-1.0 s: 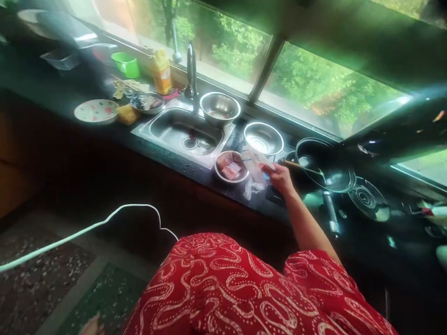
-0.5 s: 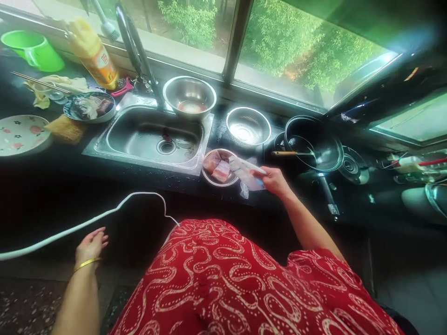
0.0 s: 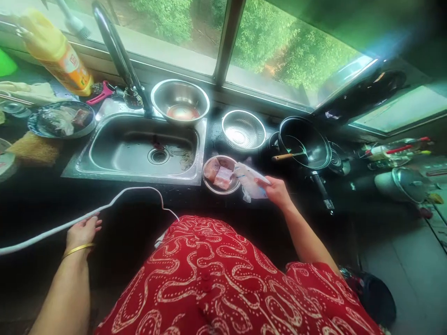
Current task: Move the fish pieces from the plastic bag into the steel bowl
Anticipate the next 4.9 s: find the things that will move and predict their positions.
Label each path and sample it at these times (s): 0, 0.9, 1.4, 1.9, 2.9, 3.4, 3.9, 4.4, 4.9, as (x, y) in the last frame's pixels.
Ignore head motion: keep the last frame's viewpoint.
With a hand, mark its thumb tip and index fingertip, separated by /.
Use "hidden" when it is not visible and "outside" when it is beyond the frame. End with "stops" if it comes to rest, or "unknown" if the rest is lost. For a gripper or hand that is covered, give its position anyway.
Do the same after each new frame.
white and blue salt packet: (250, 180) (239, 171) (231, 173) (232, 172) (232, 179) (233, 180) (253, 185) stops
pink fish piece: (223, 179) (223, 179) (223, 179) (223, 179) (223, 179) (223, 179) (223, 179) (223, 179) (239, 185)
fish piece with grey skin: (212, 170) (212, 170) (212, 170) (212, 170) (212, 171) (213, 170) (234, 175) (235, 175) hidden
left hand: (99, 219)/(101, 215) (96, 206)/(98, 202) unknown
right hand: (258, 181)/(258, 187) (246, 173)/(247, 180) (237, 174)/(238, 181) (238, 174)/(239, 181) (239, 179)/(239, 185) (240, 180)/(239, 187) (259, 187)/(256, 192) (262, 186)/(260, 194) (262, 185)/(260, 192)

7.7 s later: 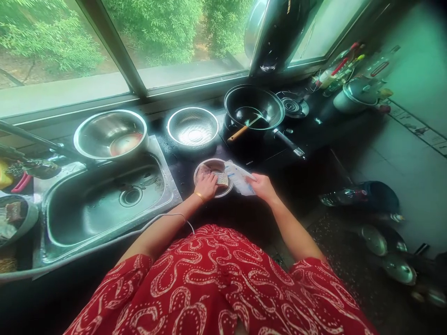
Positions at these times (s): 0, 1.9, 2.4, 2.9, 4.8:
white and blue salt packet: (240, 179) (242, 181) (243, 180) (238, 180) (216, 170)
left hand: (218, 186)/(218, 178) (225, 184)/(226, 186) (223, 186)/(225, 179) (211, 185)/(212, 178) unknown
right hand: (244, 178)/(245, 183) (248, 181)/(246, 185) (249, 181)/(250, 187) (243, 180)/(245, 188) (220, 167)/(223, 174)

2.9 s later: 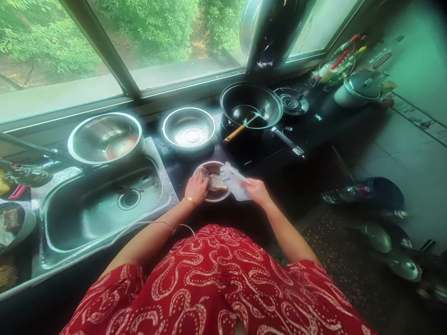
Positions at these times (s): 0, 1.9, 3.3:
white and blue salt packet: (235, 181) (213, 171) (220, 175)
pink fish piece: (217, 182) hidden (203, 182)
right hand: (241, 182)/(243, 189) (217, 169)/(221, 176) (225, 172)/(226, 177)

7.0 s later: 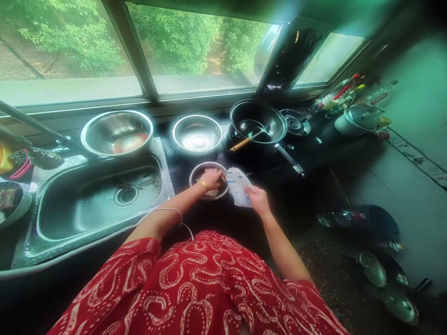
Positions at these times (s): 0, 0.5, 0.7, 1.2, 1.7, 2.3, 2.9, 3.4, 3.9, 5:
white and blue salt packet: (240, 187) (233, 183) (235, 182) (230, 176) (229, 173) (235, 184) (237, 187) (239, 187) (243, 185) (369, 227)
fish piece with grey skin: (211, 181) (216, 181) (218, 181) (218, 179) (218, 177) (219, 180) (215, 172) (212, 176) (210, 180) (206, 177)
left hand: (217, 182)/(220, 179) (211, 182)/(217, 173) (213, 178)/(218, 174) (209, 180)/(213, 170) (209, 180)/(213, 171) (214, 184)/(221, 175) (212, 174)/(215, 167) unknown
right hand: (245, 187)/(243, 190) (238, 183)/(236, 186) (240, 182)/(239, 187) (234, 176)/(238, 184) (234, 173)/(236, 181) (240, 184)/(241, 191) (243, 188)/(241, 194) (247, 187)/(244, 192) (251, 185)/(247, 187) (378, 239)/(373, 231)

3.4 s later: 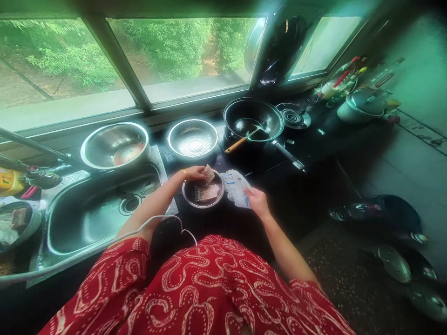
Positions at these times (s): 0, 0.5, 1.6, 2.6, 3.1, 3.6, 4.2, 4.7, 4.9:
white and blue salt packet: (237, 189) (242, 187) (381, 223) (437, 166) (358, 117) (348, 121) stops
crumpled clear plastic bag: hidden (229, 180) (229, 180) (229, 180) (229, 180) (229, 180) (229, 180) (229, 182) (236, 172)
right hand: (245, 189)/(243, 194) (249, 186)/(246, 188) (391, 236)/(385, 227) outside/(438, 169) (369, 118)/(364, 118) (356, 144)/(348, 145) (300, 203)/(291, 202) (231, 192)/(238, 192) (245, 176)/(239, 175)

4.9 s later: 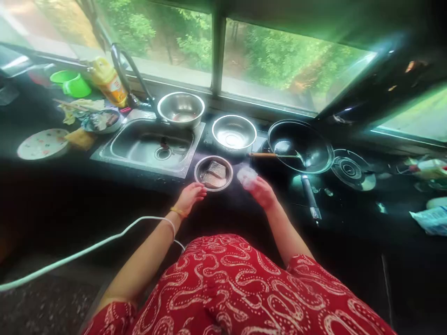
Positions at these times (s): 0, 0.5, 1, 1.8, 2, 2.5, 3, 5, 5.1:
crumpled clear plastic bag: (247, 176) (202, 158) (188, 132) (197, 147) (197, 147) (197, 142) (168, 136) (175, 162) (177, 163)
left hand: (204, 188)/(203, 188) (190, 155)/(189, 153) (183, 136)/(184, 135) (146, 118)/(144, 116) (142, 116)/(139, 111) (151, 130)/(152, 130) (161, 134)/(164, 137) (162, 150)/(165, 151) (162, 152)/(163, 151)
right hand: (250, 182)/(247, 179) (195, 174)/(199, 173) (210, 175)/(214, 176) (159, 153)/(166, 157) (145, 149)/(152, 153) (188, 150)/(197, 148) (172, 135)/(171, 140) (183, 162)/(178, 162) (187, 163)/(179, 162)

